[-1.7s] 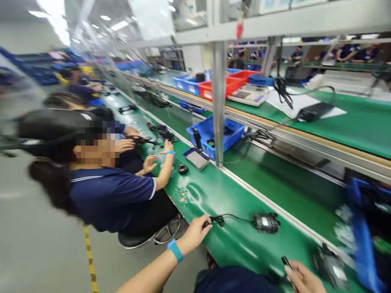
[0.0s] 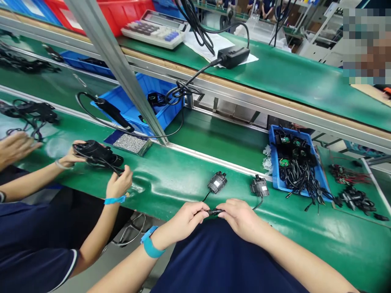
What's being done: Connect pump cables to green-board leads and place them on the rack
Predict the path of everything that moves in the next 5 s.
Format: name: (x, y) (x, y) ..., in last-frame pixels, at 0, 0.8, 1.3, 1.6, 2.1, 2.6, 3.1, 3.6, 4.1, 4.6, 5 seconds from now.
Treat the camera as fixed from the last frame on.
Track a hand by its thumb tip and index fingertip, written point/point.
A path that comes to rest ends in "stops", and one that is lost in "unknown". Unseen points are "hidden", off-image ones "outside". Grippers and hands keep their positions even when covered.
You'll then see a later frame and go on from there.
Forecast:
black pump with cable: (217, 181) (218, 183) (215, 183) (214, 183) (211, 187) (210, 187) (209, 186) (222, 190) (218, 185) (214, 184) (205, 190)
green circuit board box with leads: hidden hidden hidden hidden hidden hidden hidden (228, 227) (213, 234) (155, 284) outside
left hand: (208, 212)/(207, 219) (215, 213)/(213, 217) (215, 214)/(213, 218) (209, 222)/(209, 222) (202, 224)/(199, 225) (194, 219)/(191, 219) (195, 213)/(195, 214) (219, 222)/(203, 201) (210, 231)/(206, 227) (133, 275)/(157, 269) outside
right hand: (220, 214)/(215, 210) (225, 216)/(219, 210) (215, 212)/(222, 216) (210, 220)/(217, 223) (202, 222)/(209, 231) (194, 220)/(201, 221) (194, 215)/(201, 218) (217, 193)/(217, 204) (217, 187)/(216, 185) (217, 187)/(206, 181) (206, 196)/(203, 186)

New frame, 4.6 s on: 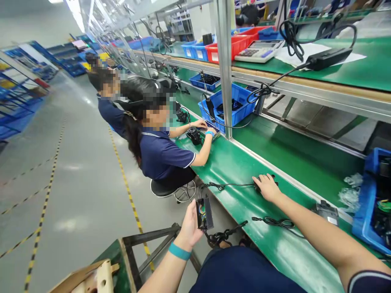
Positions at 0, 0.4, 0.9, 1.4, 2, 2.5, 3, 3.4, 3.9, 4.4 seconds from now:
black pump with cable: (261, 184) (251, 184) (182, 175) outside hidden hidden hidden hidden hidden hidden
green circuit board box with leads: (204, 214) (169, 247) (30, 289) hidden outside outside outside outside outside outside
left hand: (196, 199)/(207, 208) (173, 227)/(170, 235) outside/(3, 292) unknown
right hand: (265, 187)/(254, 178) (251, 189)/(251, 180) (174, 186)/(182, 170) unknown

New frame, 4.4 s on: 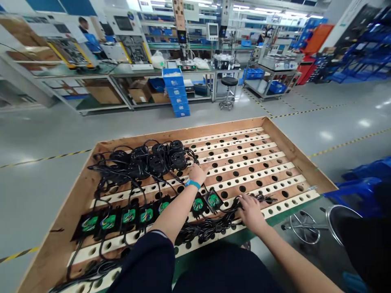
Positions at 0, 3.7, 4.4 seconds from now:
left hand: (208, 168)/(197, 166) outside outside

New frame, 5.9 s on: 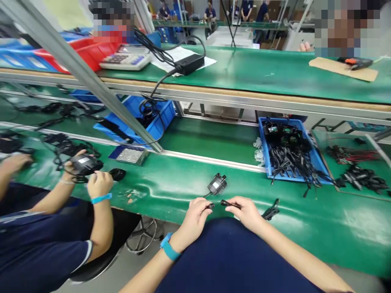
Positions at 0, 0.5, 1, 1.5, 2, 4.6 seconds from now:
left hand: (212, 208)/(215, 208) (213, 213)/(216, 212) (214, 215)/(216, 210) (220, 211)/(223, 210) (220, 216)/(218, 219) (189, 197)/(192, 204)
right hand: (226, 208)/(225, 206) (225, 213)/(222, 213) (223, 215)/(220, 216) (228, 212)/(225, 211) (220, 212)/(225, 223) (215, 201)/(217, 180)

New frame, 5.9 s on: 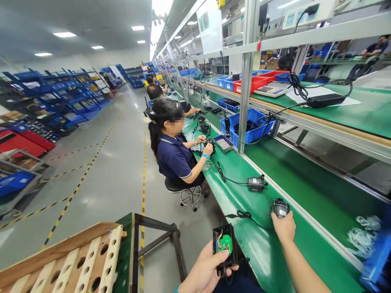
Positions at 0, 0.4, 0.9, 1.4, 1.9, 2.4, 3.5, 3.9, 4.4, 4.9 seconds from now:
black pump with cable: (280, 209) (270, 207) (196, 180) (5, 208) hidden hidden hidden hidden hidden hidden
green circuit board box with leads: (225, 246) (194, 238) (125, 212) outside outside outside outside outside outside outside
left hand: (231, 253)/(229, 245) (194, 240)/(199, 235) (118, 210)/(119, 208) outside outside outside outside outside outside outside
right hand: (273, 211)/(289, 212) (265, 209)/(271, 212) (197, 186)/(195, 174) outside unknown

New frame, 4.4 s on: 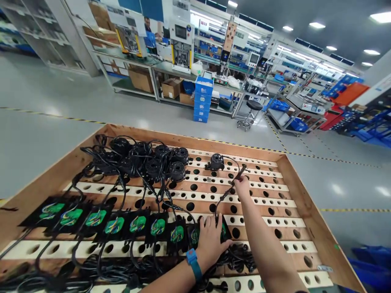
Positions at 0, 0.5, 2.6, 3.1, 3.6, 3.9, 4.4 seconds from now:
green circuit board box with leads: (221, 230) (220, 222) hidden hidden hidden hidden hidden
right hand: (237, 179)/(236, 177) (222, 236)/(225, 216) unknown

